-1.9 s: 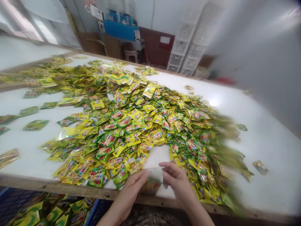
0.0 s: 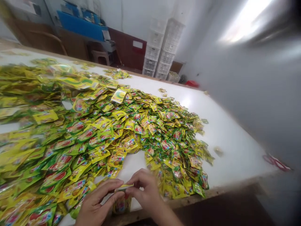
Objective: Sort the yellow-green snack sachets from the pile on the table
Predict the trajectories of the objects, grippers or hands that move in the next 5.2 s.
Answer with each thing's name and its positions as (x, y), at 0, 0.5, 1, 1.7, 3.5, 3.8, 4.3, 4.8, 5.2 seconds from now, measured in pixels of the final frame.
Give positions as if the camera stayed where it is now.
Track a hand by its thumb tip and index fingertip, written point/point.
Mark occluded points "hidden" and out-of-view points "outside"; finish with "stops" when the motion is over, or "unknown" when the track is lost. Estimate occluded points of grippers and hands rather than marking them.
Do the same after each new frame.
small yellow-green snack box: (122, 200) (102, 207) hidden hidden hidden hidden hidden hidden hidden
bunch of green and yellow sachets: (80, 212) (84, 212) (88, 211) (125, 186) hidden (119, 161) (135, 170) (130, 180) (129, 180)
small yellow-green snack box: hidden hidden hidden hidden (46, 111) (117, 184) (128, 195) (128, 200) (128, 200)
left hand: (121, 193)/(123, 184) (95, 205)/(98, 194) outside (120, 188)/(120, 188) (31, 104)/(30, 103) (119, 171)/(123, 176) (139, 188)/(141, 181) (135, 186)/(137, 191) (134, 183)/(137, 180)
right hand: (125, 192)/(128, 185) (129, 183)/(126, 184) (95, 207)/(99, 198) (127, 188)/(129, 182) (124, 167)/(125, 169) (125, 166)/(124, 162) (141, 173)/(136, 173) (137, 178)/(134, 181) (141, 179)/(132, 176)

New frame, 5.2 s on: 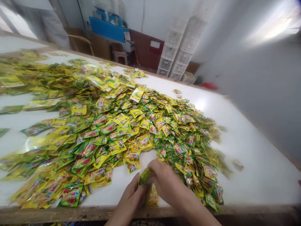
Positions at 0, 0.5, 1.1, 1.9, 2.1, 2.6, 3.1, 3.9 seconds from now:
bunch of green and yellow sachets: (146, 176) (147, 185) (147, 180) hidden hidden hidden hidden hidden
small yellow-green snack box: (142, 195) (145, 197) (146, 193) (144, 187) (145, 190) (144, 191) (143, 188) (143, 191)
left hand: (148, 180)/(151, 177) (153, 191)/(153, 181) (153, 184)/(153, 180) (150, 186)/(150, 176) (140, 179)/(147, 172) (139, 182)/(146, 175) (141, 176)/(142, 170) (143, 178)/(146, 178)
right hand: (155, 177)/(147, 173) (150, 181)/(148, 183) (151, 177)/(148, 178) (151, 182)/(151, 174) (152, 182)/(153, 180) (150, 187)/(150, 184) (148, 177)/(144, 174) (145, 178)/(145, 178)

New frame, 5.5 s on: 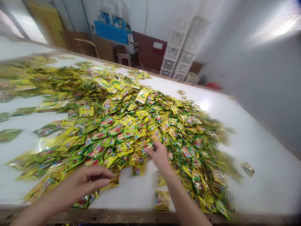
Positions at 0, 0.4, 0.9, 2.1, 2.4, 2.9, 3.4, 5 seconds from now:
bunch of green sachets with red print: (149, 148) (149, 152) (150, 169) (163, 158) (157, 172) hidden hidden hidden
small yellow-green snack box: (107, 104) (107, 104) (101, 104) (149, 176) (151, 187) (147, 187) (148, 197) (150, 193)
left hand: (107, 185)/(112, 180) (103, 109)/(103, 109) (105, 103)/(101, 103) (151, 172)/(151, 174) (156, 186)/(156, 183) (153, 191)/(154, 178) (147, 193)/(151, 186) (148, 183)/(147, 178)
right hand: (144, 147)/(149, 148) (152, 155)/(149, 149) (155, 172)/(152, 165) (166, 160)/(163, 156) (162, 177)/(154, 166) (144, 200)/(148, 197) (157, 188)/(152, 183) (151, 182)/(153, 179)

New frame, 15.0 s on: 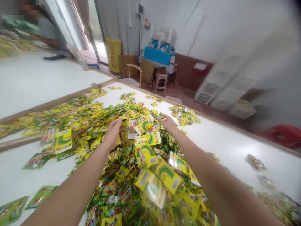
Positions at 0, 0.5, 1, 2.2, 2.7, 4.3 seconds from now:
bunch of yellow-green snack boxes: (142, 131) (146, 156) outside hidden hidden hidden
yellow box with green swirl: (63, 141) (63, 141) (63, 141) (56, 139) (71, 137) hidden
right hand: (158, 118)/(162, 116) (153, 129)/(149, 139) (200, 205)/(186, 191) unknown

